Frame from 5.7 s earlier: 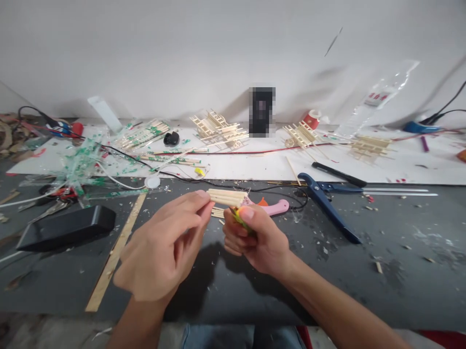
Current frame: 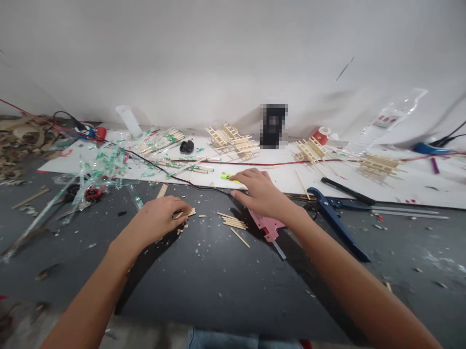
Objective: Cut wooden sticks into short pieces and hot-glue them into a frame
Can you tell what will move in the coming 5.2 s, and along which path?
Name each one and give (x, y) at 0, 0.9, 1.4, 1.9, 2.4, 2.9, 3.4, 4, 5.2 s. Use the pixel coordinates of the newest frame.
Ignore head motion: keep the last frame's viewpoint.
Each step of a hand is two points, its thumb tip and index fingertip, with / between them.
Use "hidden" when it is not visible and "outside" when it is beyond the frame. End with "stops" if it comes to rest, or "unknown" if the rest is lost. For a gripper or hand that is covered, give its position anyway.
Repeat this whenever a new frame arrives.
flat panel of glued wooden sticks: (186, 213) (229, 258) (226, 240) (231, 240) (228, 242) (213, 238) (227, 249) (225, 254) (225, 254)
pink hot glue gun: (264, 220) (264, 220) (264, 220) (264, 220) (264, 220) (264, 220) (265, 222) (318, 209) (292, 229)
short wooden stick: (240, 238) (240, 238) (240, 238) (240, 238) (240, 238) (240, 238) (240, 238) (253, 226) (265, 222)
left hand: (188, 214)/(190, 212) (227, 252)/(230, 243) (226, 239)/(220, 228) (229, 242)/(221, 231) (218, 246)/(208, 236) (206, 246)/(208, 240) (227, 263)/(239, 262) (254, 226)/(252, 230) (252, 229)/(248, 219)
right hand: (233, 192)/(229, 183) (242, 242)/(249, 249) (234, 251)/(229, 249) (240, 251)/(236, 249) (248, 256)/(245, 252) (254, 227)/(254, 236) (278, 227)/(265, 220) (298, 222)/(294, 221) (286, 243)/(282, 244)

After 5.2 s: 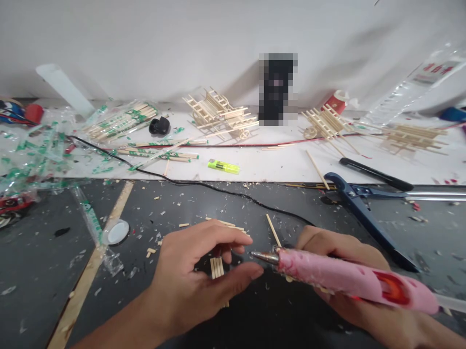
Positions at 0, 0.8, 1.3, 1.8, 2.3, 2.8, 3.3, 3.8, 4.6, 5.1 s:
neon green lighter: (224, 166) (224, 166) (224, 166) (224, 166) (224, 166) (224, 166) (224, 166) (224, 166) (203, 167) (222, 216)
pink hot glue gun: (349, 278) (368, 272) (369, 278) (371, 288) (378, 298) (400, 296) (403, 292) (395, 282) (406, 276) (411, 292)
left hand: (261, 262)/(252, 246) (227, 226)/(238, 228) (241, 240)/(237, 252) (244, 244)/(239, 250) (246, 246)/(246, 253) (117, 150)/(105, 135) (130, 161)/(137, 149) (162, 140)/(169, 140) (209, 170)/(206, 156) (243, 208)/(223, 236)
right hand: (320, 281)/(314, 284) (321, 271)/(322, 274) (320, 278)/(320, 280) (320, 282)/(320, 283) (322, 284)/(318, 286) (330, 278)/(332, 283) (329, 271)/(330, 273) (325, 268)/(324, 268) (326, 267)/(328, 263) (329, 270)/(332, 271)

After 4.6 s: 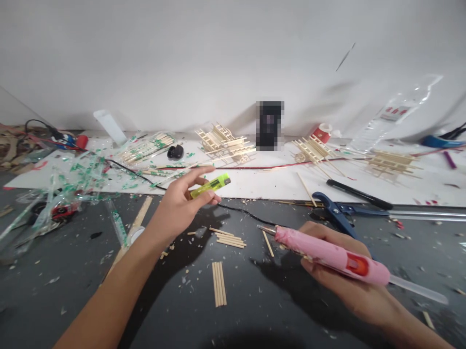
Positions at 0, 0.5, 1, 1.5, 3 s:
neon green lighter: (210, 186) (223, 222) (231, 226) (174, 177) (173, 181)
pink hot glue gun: (328, 255) (329, 263) (330, 253) (322, 248) (318, 221)
left hand: (214, 189)/(213, 178) (237, 216)/(223, 237) (238, 223)/(225, 240) (195, 191)/(195, 176) (275, 256)/(261, 232)
right hand: (298, 263)/(302, 261) (300, 264)/(301, 265) (300, 256)/(303, 260) (295, 247)/(297, 249) (300, 226)/(302, 228)

